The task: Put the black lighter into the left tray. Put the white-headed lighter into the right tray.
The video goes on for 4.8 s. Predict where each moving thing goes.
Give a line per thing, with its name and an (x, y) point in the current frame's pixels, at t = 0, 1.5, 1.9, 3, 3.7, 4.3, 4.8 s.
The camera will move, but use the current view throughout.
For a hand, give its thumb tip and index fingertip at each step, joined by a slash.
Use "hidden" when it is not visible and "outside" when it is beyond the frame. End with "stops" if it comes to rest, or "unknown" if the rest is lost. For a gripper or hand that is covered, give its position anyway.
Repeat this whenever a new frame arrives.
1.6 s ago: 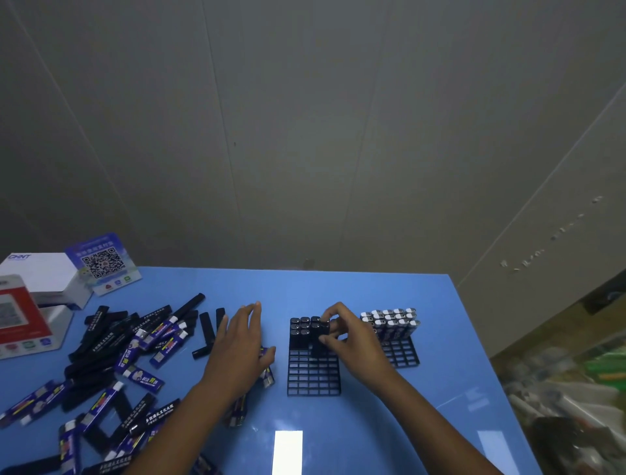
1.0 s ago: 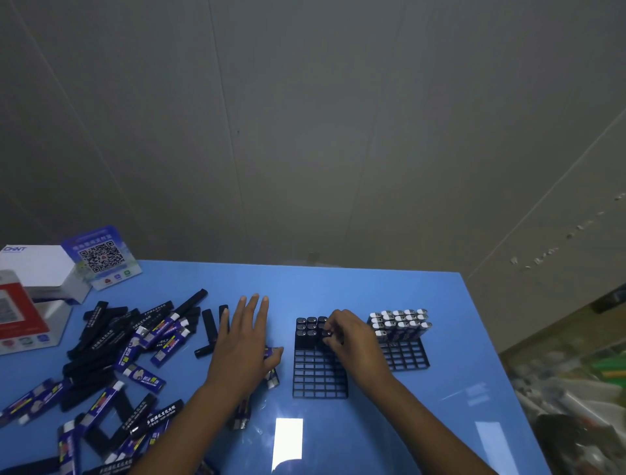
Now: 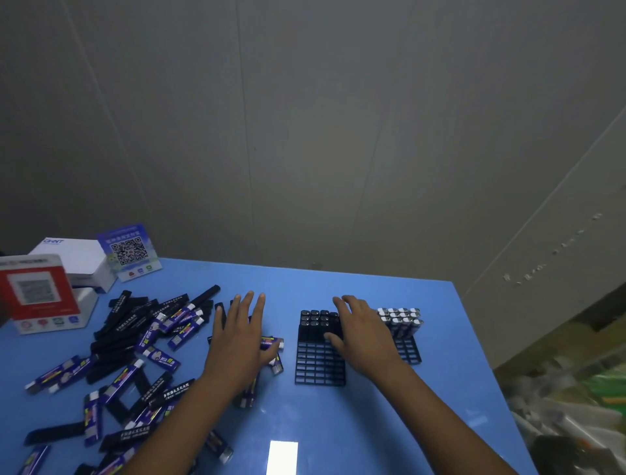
bunch of purple and black lighters: hidden (126, 461) (136, 443) (184, 399) (191, 386) (181, 380) (169, 369)
left hand: (279, 339)/(258, 298) outside/(94, 433) outside/(117, 402) (197, 422)/(165, 359) (190, 407)/(170, 365) (174, 392)/(169, 365) (176, 376)/(168, 338)
right hand: (325, 327)/(335, 294) (163, 444)/(185, 378) (167, 422)/(188, 369) (202, 378)/(208, 351) (215, 353)/(219, 326) (238, 356)/(244, 330) (235, 361)/(243, 337)

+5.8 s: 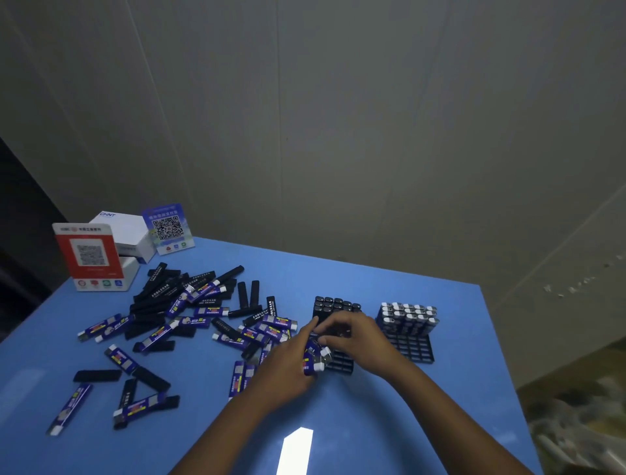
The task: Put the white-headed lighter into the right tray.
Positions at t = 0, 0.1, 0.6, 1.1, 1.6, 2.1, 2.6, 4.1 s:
bunch of purple and black lighters: (312, 356) (318, 357) (300, 350) (296, 338) (295, 332) (290, 334) (294, 333) (335, 333)
black lighter: hidden hidden (341, 329) (348, 318) (348, 314) (345, 315) (346, 314) hidden
left hand: (318, 367)/(317, 311) (323, 368)/(323, 313) (302, 361)/(297, 308) (299, 348)/(296, 297) (298, 341)/(296, 293) (293, 344)/(291, 297) (301, 340)/(297, 294) (341, 342)/(340, 304)
right hand: (320, 339)/(317, 332) (327, 341)/(324, 334) (351, 331)/(352, 323) (352, 329)/(342, 308) (350, 318)/(350, 313) (348, 319)/(350, 314) (348, 313)/(347, 311) (383, 308)/(383, 310)

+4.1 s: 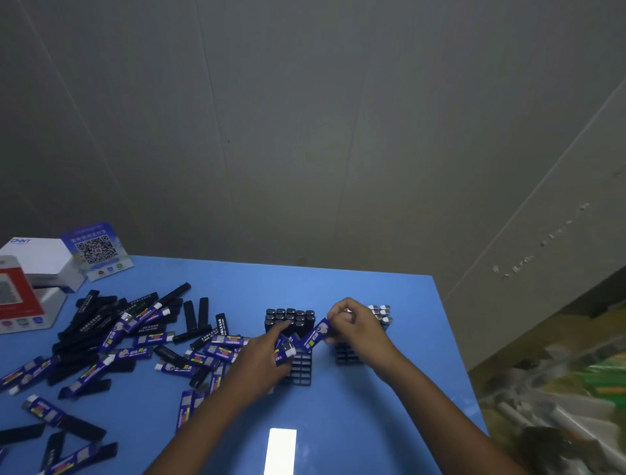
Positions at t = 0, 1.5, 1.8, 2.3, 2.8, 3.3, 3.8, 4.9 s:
bunch of purple and black lighters: (286, 349) (314, 355) (316, 355) (331, 354) (342, 354) (348, 353) (335, 358) (331, 357)
white-headed purple lighter: (316, 335) (355, 327) (354, 327) hidden hidden hidden hidden (345, 331)
white-headed purple lighter: hidden hidden hidden hidden (343, 352) (359, 347) (355, 341) (374, 317)
left hand: (293, 357)/(290, 317) (321, 357)/(307, 320) (323, 360)/(311, 321) (340, 359)/(323, 321) (352, 360)/(336, 320) (364, 363)/(350, 320) (354, 367)/(334, 323) (343, 365)/(323, 324)
right hand: (332, 317)/(332, 320) (359, 323)/(360, 322) (364, 328)/(358, 326) (354, 337)/(355, 339) (360, 349)/(358, 345) (373, 334)/(367, 335) (371, 328)/(369, 328) (377, 309)/(383, 310)

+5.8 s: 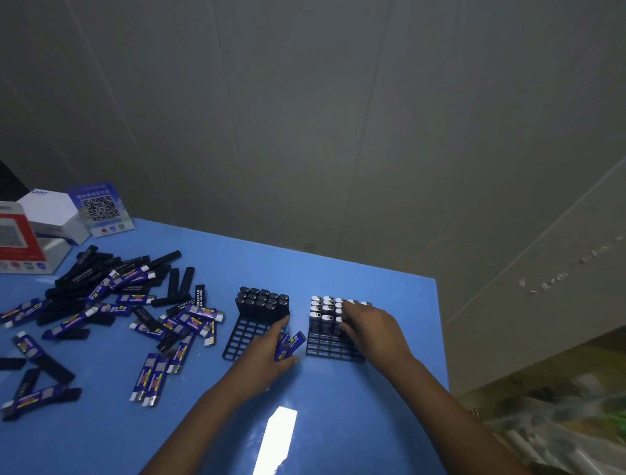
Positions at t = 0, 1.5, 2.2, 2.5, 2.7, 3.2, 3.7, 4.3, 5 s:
bunch of purple and black lighters: (290, 346) (289, 357) (294, 352) (297, 350) (297, 349) (296, 349) (291, 351) (261, 361) (217, 348)
white-headed purple lighter: hidden (340, 350) (360, 331) (358, 332) (357, 326) (358, 325) (352, 324) hidden hidden
white-headed purple lighter: hidden hidden hidden hidden hidden hidden hidden (270, 359) (240, 348)
left hand: (299, 356)/(288, 312) (311, 373)/(299, 321) (316, 364)/(304, 316) (318, 361)/(305, 315) (319, 362)/(306, 316) (317, 361)/(307, 315) (314, 365)/(303, 317) (290, 383)/(285, 336) (237, 372)/(246, 323)
right hand: (340, 319)/(343, 314) (351, 349)/(345, 337) (364, 329)/(369, 313) (364, 327)/(363, 319) (360, 327)/(363, 318) (361, 328)/(360, 323) (352, 325)/(354, 319) (274, 363)/(275, 355) (250, 338)/(246, 335)

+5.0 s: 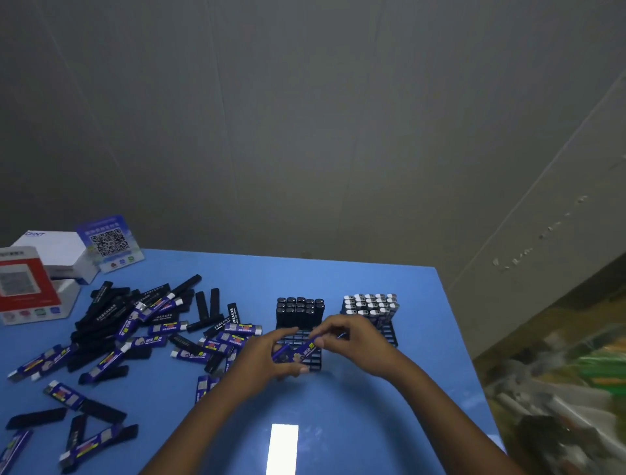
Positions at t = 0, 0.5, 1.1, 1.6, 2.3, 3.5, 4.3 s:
bunch of purple and black lighters: (283, 354) (312, 345) (358, 355) (346, 342) (346, 340) hidden hidden
white-headed purple lighter: (306, 350) (365, 325) (412, 323) (398, 314) (396, 315) (415, 315) hidden
left hand: (309, 370)/(302, 328) (338, 364)/(330, 323) (385, 363)/(368, 327) (368, 348)/(355, 318) (369, 345)/(355, 316) (378, 376)/(355, 334) (349, 372)/(330, 332)
right hand: (316, 338)/(311, 336) (374, 341)/(369, 305) (414, 317)/(420, 308) (404, 318)/(404, 311) (398, 316)/(399, 311) (400, 352)/(406, 344) (376, 333)/(380, 330)

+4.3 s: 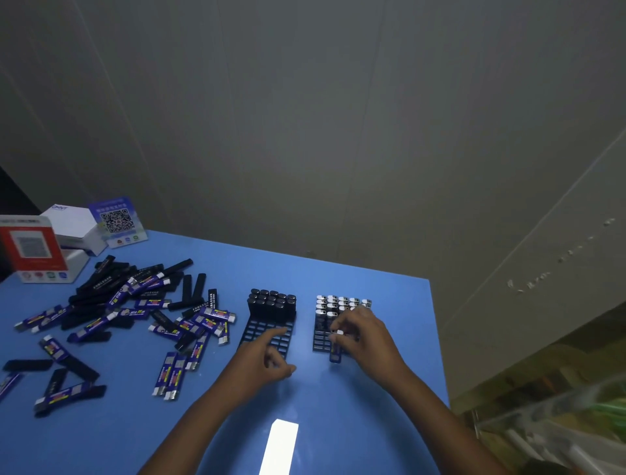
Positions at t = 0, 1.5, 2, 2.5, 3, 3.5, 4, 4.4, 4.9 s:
white-headed purple lighter: (336, 346) (319, 320) hidden hidden hidden hidden hidden hidden hidden
black lighter: hidden (263, 336) (293, 338) (321, 349) (324, 341) (289, 338) (273, 328) (286, 318) (295, 308)
left hand: (297, 368)/(289, 327) (275, 341)/(279, 299) (304, 352)/(309, 298) (336, 364)/(327, 312) (271, 358)/(262, 321) (237, 339)/(222, 300) (212, 325)/(206, 287) (220, 312)/(215, 278) (225, 303)/(222, 274)
right hand: (332, 335)/(335, 331) (328, 320)/(321, 322) (303, 337)/(304, 330) (332, 345)/(332, 337) (338, 352)/(336, 346) (294, 355)/(298, 321) (277, 327)/(276, 312) (291, 318)/(290, 311) (289, 309)/(300, 306)

